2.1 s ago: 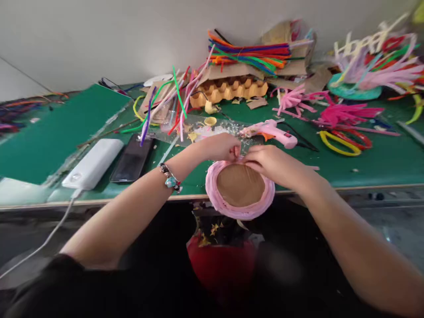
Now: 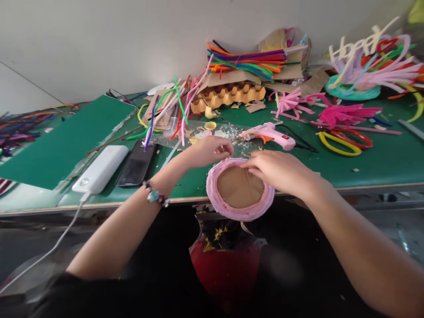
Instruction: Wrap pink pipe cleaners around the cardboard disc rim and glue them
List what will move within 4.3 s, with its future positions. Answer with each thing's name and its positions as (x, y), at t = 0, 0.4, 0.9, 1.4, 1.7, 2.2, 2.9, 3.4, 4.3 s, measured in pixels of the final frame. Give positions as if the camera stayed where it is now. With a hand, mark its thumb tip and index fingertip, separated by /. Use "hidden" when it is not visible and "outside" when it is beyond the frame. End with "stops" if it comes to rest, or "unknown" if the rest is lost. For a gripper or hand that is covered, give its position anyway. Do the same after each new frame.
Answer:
left hand: (227, 156)/(231, 158) (208, 188)/(217, 186) (211, 199)/(217, 195) (211, 198)/(216, 196) (212, 204)/(217, 202) (211, 204)/(217, 200) (219, 210)/(228, 206) (221, 209)/(228, 207) (233, 216)/(237, 213)

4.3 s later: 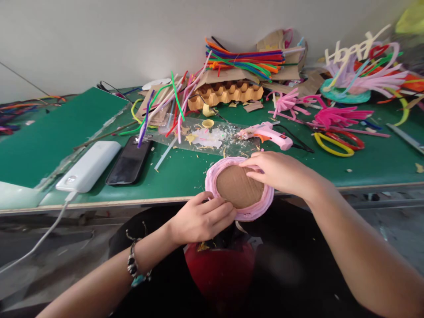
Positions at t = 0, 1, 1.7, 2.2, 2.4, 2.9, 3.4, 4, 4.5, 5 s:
cardboard disc with pink pipe cleaner rim: (239, 187) (228, 188) (224, 184) stops
left hand: (230, 215)/(235, 212) (213, 210)/(215, 210) (205, 165)/(207, 165) (208, 164)/(208, 162) (208, 164)/(208, 164) (205, 164)/(208, 163) (211, 162)/(209, 162) (211, 161)/(210, 162) (209, 163)/(211, 163) (209, 163)/(208, 162)
right hand: (249, 172)/(238, 168) (245, 163)/(240, 162) (235, 161)/(230, 163) (230, 159)/(215, 163) (230, 161)/(219, 166) (230, 162)/(219, 164) (230, 163)/(219, 165) (235, 164)/(219, 165) (237, 164)/(222, 165) (239, 164)/(221, 165)

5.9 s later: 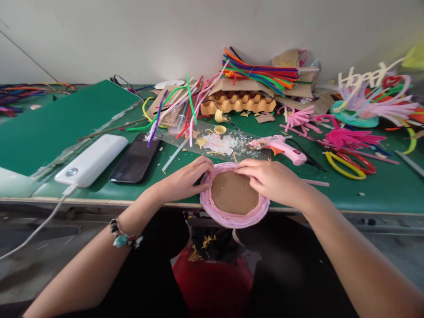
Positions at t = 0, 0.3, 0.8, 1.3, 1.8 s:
left hand: (211, 183)/(211, 181) (208, 192)/(210, 192) (205, 204)/(209, 198) (210, 203)/(213, 198) (213, 204)/(214, 201)
right hand: (253, 176)/(232, 174) (254, 177)/(234, 174) (253, 177)/(234, 174) (253, 178)/(234, 174) (265, 164)/(254, 163)

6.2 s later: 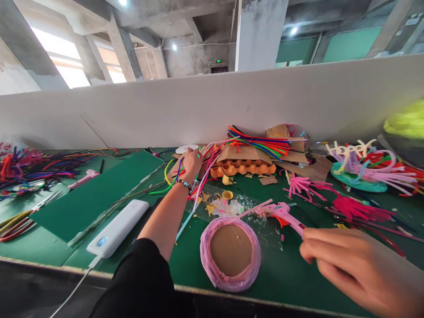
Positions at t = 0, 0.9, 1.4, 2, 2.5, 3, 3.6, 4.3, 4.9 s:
long light pink pipe cleaner: (204, 149) (269, 178) (377, 233) (350, 223) (330, 191) (320, 199) (314, 217) (330, 236) (323, 222)
left hand: (201, 155)/(199, 154) (253, 183)/(248, 189) (257, 213)/(250, 220) (256, 213)/(258, 216) (249, 213)/(252, 223) (248, 217)/(247, 222) (252, 216)/(248, 221) (256, 220)/(252, 224) (259, 224)/(253, 226)
right hand: (310, 248)/(310, 268) (277, 185)/(264, 186) (351, 237)/(311, 226) (276, 212)/(271, 215) (268, 207)/(263, 212) (261, 213)/(254, 218) (261, 208)/(246, 205) (263, 212)/(262, 219) (259, 218)/(262, 227)

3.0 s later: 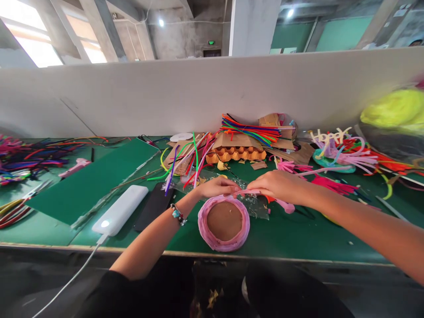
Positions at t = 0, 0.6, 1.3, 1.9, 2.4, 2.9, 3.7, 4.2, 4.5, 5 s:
cardboard disc with pink pipe cleaner rim: (224, 223) (224, 223) (226, 225) (227, 226) (231, 232) (224, 227) (224, 224) (222, 228) (222, 226) (216, 222)
long light pink pipe cleaner: (301, 175) (295, 189) (307, 202) (303, 192) (303, 194) (326, 222) (306, 227) (295, 183) (287, 184) (303, 206)
left hand: (242, 193)/(241, 198) (245, 192)/(242, 197) (249, 195)/(245, 199) (252, 198)/(246, 201) (251, 193)/(240, 197) (245, 189)/(237, 193) (254, 186)/(244, 192) (253, 186)/(238, 190) (249, 183)/(236, 188) (248, 183)/(234, 187)
right hand: (253, 190)/(247, 194) (253, 185)/(240, 184) (255, 188)/(254, 195) (251, 193)/(254, 201) (256, 183)/(251, 182) (254, 186)/(257, 196) (253, 173)/(257, 185) (262, 181)/(254, 178) (259, 176)/(259, 184) (259, 191)/(255, 198)

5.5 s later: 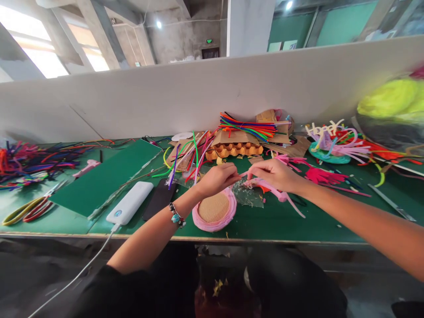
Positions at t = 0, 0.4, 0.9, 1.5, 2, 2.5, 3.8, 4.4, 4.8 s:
cardboard disc with pink pipe cleaner rim: (214, 208) (216, 202) (214, 203) (212, 204) (213, 207) (215, 201) (217, 202) (216, 201) (214, 198)
long light pink pipe cleaner: (281, 191) (277, 169) (273, 180) (270, 183) (270, 187) (273, 170) (294, 225) (287, 196) (275, 170)
right hand: (247, 173)/(250, 182) (246, 167)/(248, 169) (248, 174)/(254, 182) (253, 180)/(249, 184) (246, 182)/(256, 192) (253, 167)/(250, 169) (250, 178)/(261, 185) (247, 174)/(249, 178) (253, 172)/(249, 177)

